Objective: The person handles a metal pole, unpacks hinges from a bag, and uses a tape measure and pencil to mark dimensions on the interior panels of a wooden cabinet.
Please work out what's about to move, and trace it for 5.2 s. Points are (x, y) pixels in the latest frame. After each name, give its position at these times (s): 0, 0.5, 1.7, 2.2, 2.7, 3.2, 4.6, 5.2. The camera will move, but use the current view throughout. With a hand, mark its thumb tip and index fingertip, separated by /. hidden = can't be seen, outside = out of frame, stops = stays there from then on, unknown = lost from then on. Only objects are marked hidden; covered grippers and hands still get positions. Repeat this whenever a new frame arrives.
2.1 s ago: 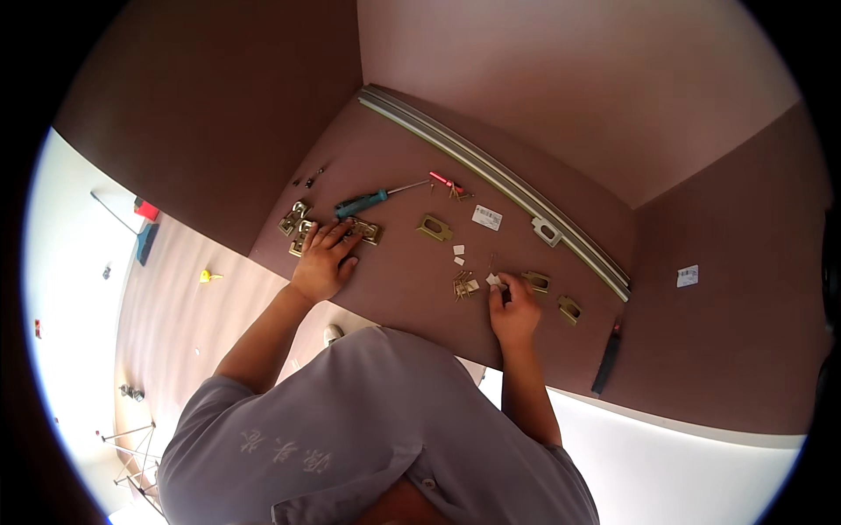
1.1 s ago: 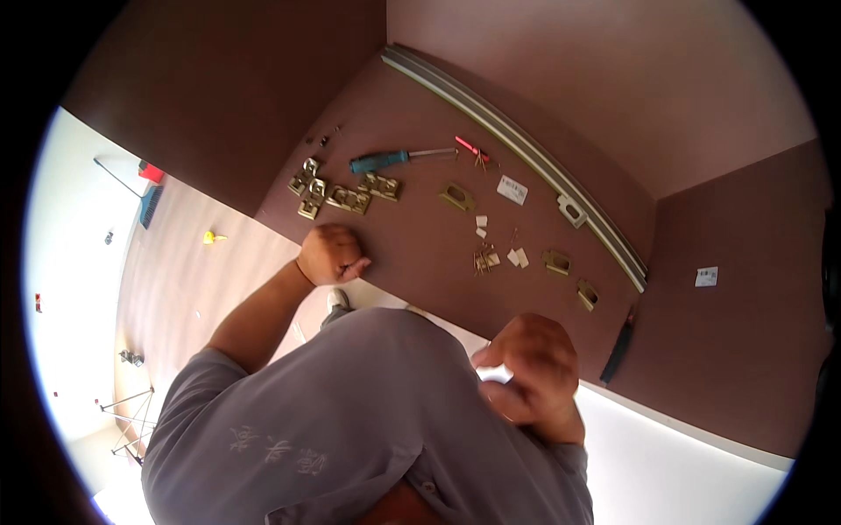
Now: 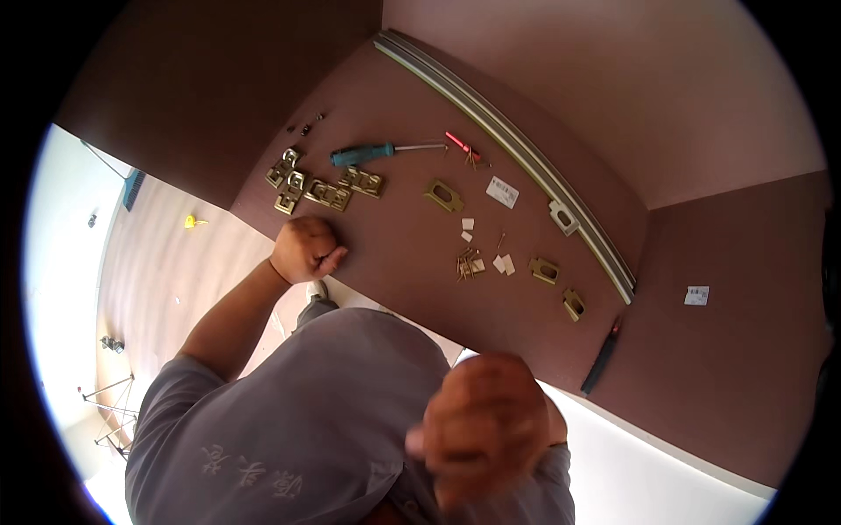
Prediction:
yellow tape measure: (191, 222) (191, 222) (191, 222) (191, 222) (191, 222) (191, 222) (149, 294) (121, 248)
left hand: (342, 251)/(319, 255) (350, 256)/(325, 259) (216, 341)/(220, 341) (167, 287)/(171, 292) (172, 252)/(176, 256) (191, 236)/(194, 239) (150, 290)/(154, 289) (123, 244)/(129, 238)
right hand: (429, 441)/(421, 473) (429, 307)/(435, 308) (296, 301)/(305, 299) (264, 245)/(268, 245) (189, 163)/(195, 149) (194, 145)/(202, 130) (218, 144)/(223, 141) (223, 151)/(234, 152)

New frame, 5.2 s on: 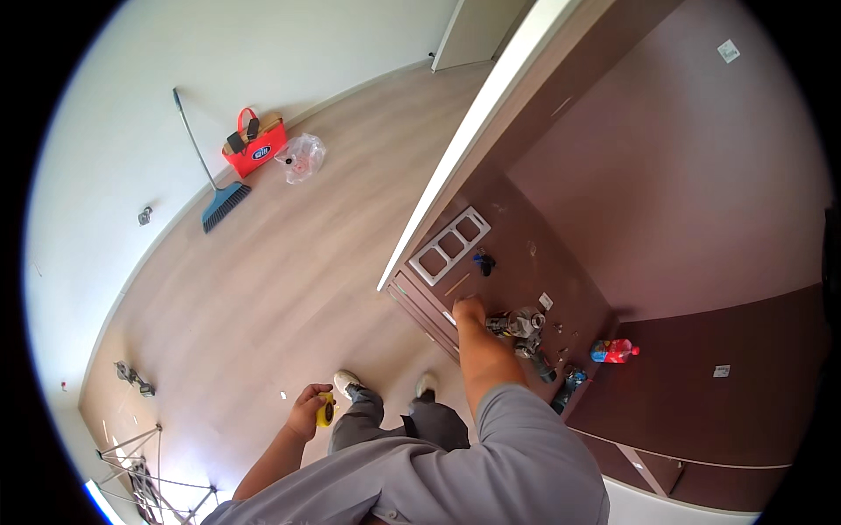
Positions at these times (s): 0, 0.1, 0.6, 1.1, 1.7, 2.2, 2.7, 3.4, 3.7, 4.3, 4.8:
yellow tape measure: (325, 409) (327, 403) (332, 402) (365, 340) (329, 359) (289, 378) (318, 370) (325, 323) (331, 321) hidden hidden
wooden pencil: (457, 283) (457, 283) (439, 306) (409, 331) (640, 136) (595, 103) (591, 90) (591, 90) (594, 98) hidden hidden
left hand: (323, 400)/(330, 389) (325, 396)/(332, 384) (334, 400)/(330, 369) (371, 346)/(372, 287) (313, 396)/(316, 386) (296, 306)/(300, 324) (335, 276)/(332, 301) (374, 232)/(363, 266) (374, 243)/(362, 265) unknown
right hand: (460, 294)/(470, 298) (458, 281)/(461, 293) (423, 312)/(421, 321) (374, 336)/(376, 326) (618, 123)/(617, 130) (584, 87)/(579, 94) (578, 80)/(574, 86) (578, 83)/(571, 87) (581, 89)/(576, 94) unknown

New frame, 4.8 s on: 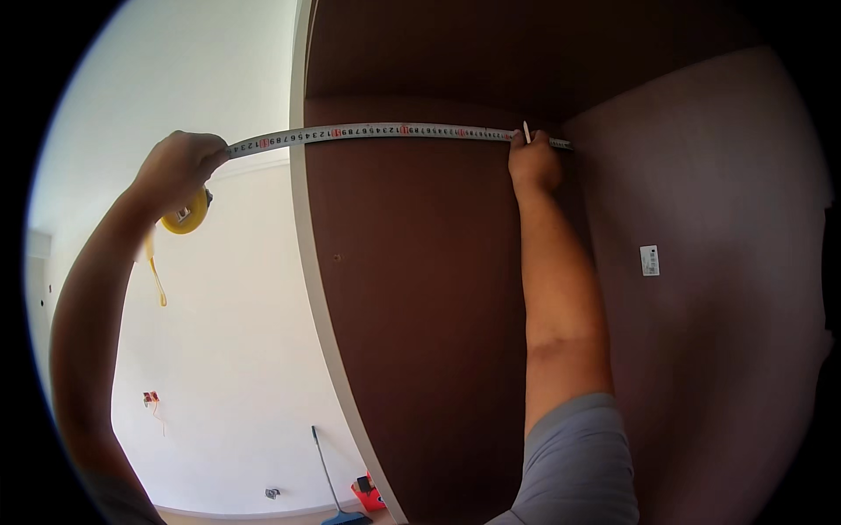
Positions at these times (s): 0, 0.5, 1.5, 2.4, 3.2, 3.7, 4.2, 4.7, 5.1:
yellow tape measure: (185, 211) (192, 213) (186, 211) (189, 211) (198, 214) outside (440, 520) stops
wooden pencil: (527, 133) (545, 128) (496, 124) (506, 131) (499, 116) (508, 176) (508, 153) (511, 145) (528, 136)
left hand: (215, 157)/(210, 167) (218, 157)/(211, 167) (220, 152)/(207, 166) (222, 153)/(209, 164) (227, 157)/(216, 167) (380, 506)/(381, 517) (469, 470)/(475, 483) (465, 469)/(474, 479) (462, 466)/(472, 476)
right hand: (518, 133)/(532, 142) (536, 125)/(533, 131) (494, 119)/(484, 116) (500, 127)/(494, 129) (493, 112)/(488, 115) (501, 166)/(498, 165) (498, 143)/(499, 145) (498, 136)/(500, 134) (514, 130)/(512, 128)

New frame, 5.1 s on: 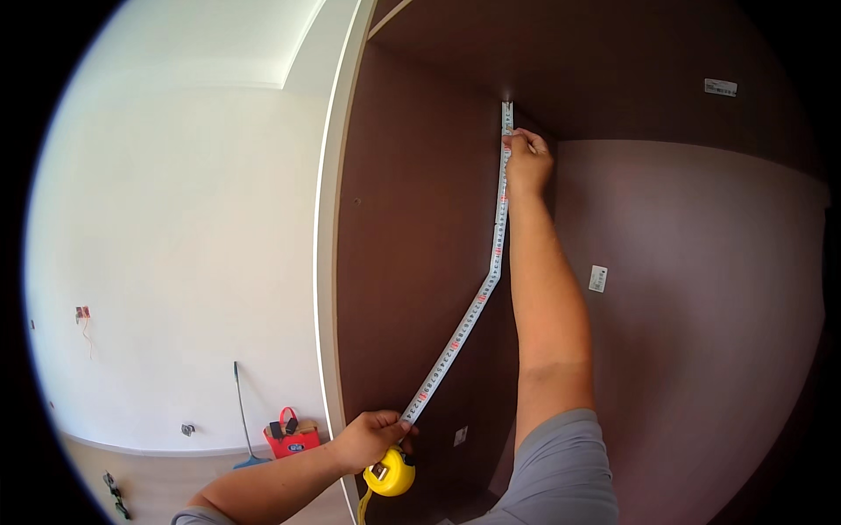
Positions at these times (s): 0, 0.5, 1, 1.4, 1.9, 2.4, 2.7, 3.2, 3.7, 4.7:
yellow tape measure: (389, 472) (389, 472) (384, 473) (383, 473) (380, 475) (377, 476) (365, 485) outside outside hidden
wooden pencil: (527, 143) (526, 145) (526, 141) (528, 139) (525, 135) (521, 131) (560, 151) (466, 499) hidden hidden
left hand: (408, 425)/(415, 436) (409, 425)/(415, 435) (406, 425)/(413, 436) (405, 425)/(412, 437) (403, 427)/(410, 437) (401, 428)/(407, 438) (400, 441)/(406, 452) (314, 520)/(313, 523) outside unknown
right hand: (517, 134)/(514, 131) (516, 136)/(515, 134) (514, 130)/(513, 129) (517, 128)/(515, 127) (512, 127)/(510, 125) (509, 122)/(506, 122) (550, 138)/(547, 137) (462, 500)/(469, 487) outside unknown

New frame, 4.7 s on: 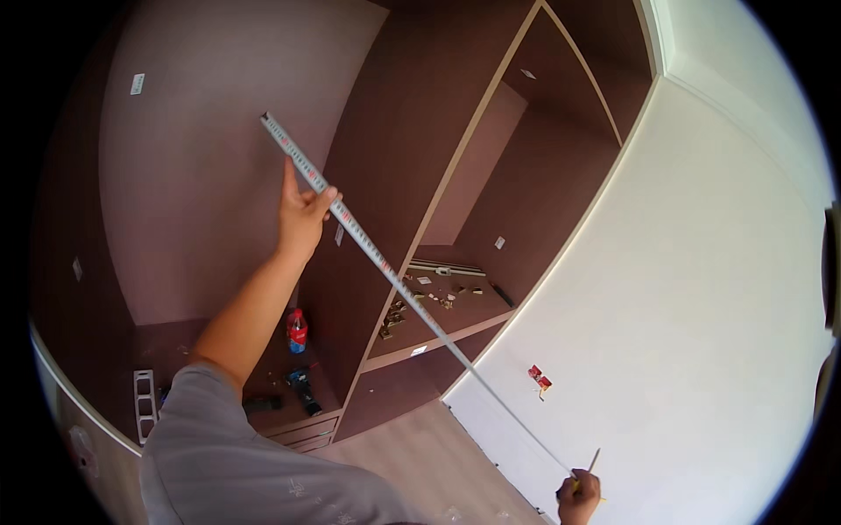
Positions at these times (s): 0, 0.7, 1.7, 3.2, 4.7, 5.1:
yellow tape measure: (576, 491) (717, 333) (607, 257) (476, 195) (444, 219) (353, 259)
wooden pencil: (593, 463) (786, 282) (654, 90) hidden outside (433, 1)
left hand: (332, 189)/(295, 161) (472, 36)/(454, 19) (452, 101)/(435, 40) (459, 106)/(463, 58) (446, 130)/(451, 74) (402, 167)/(415, 119)
right hand: (573, 480)/(577, 471) (769, 308)/(765, 310) (647, 148)/(651, 166) (389, 8)/(398, 15) (375, 3)/(377, 7) (429, 12)/(420, 3)

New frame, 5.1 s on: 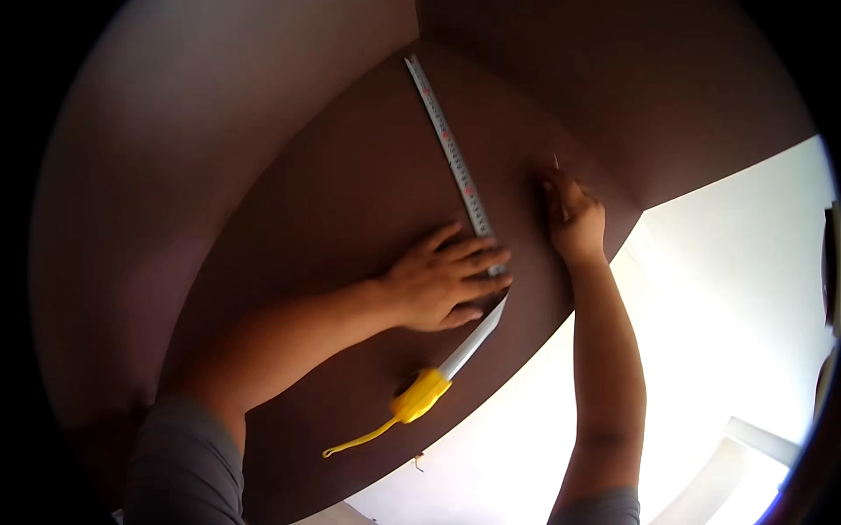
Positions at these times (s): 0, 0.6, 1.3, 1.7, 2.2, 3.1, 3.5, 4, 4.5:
yellow tape measure: (420, 395) (405, 451) (339, 392) (346, 375) (322, 369) (331, 365) (326, 363) (331, 363) (344, 365)
wooden pencil: (560, 184) (517, 143) (574, 146) (560, 166) (565, 162) (551, 101) (550, 99) (549, 99) (560, 109)
left hand: (473, 315)/(505, 284) (461, 301)/(482, 287) (461, 185)/(447, 189) (451, 160)/(440, 166) (451, 165)/(438, 169) stops
right hand: (548, 186)/(546, 173) (506, 178)/(513, 152) (554, 148)/(562, 138) (556, 154)/(559, 155) (559, 153)/(557, 147) (558, 101)/(553, 101) (560, 100)/(552, 101) (559, 102)/(553, 102) (570, 112)/(564, 113)

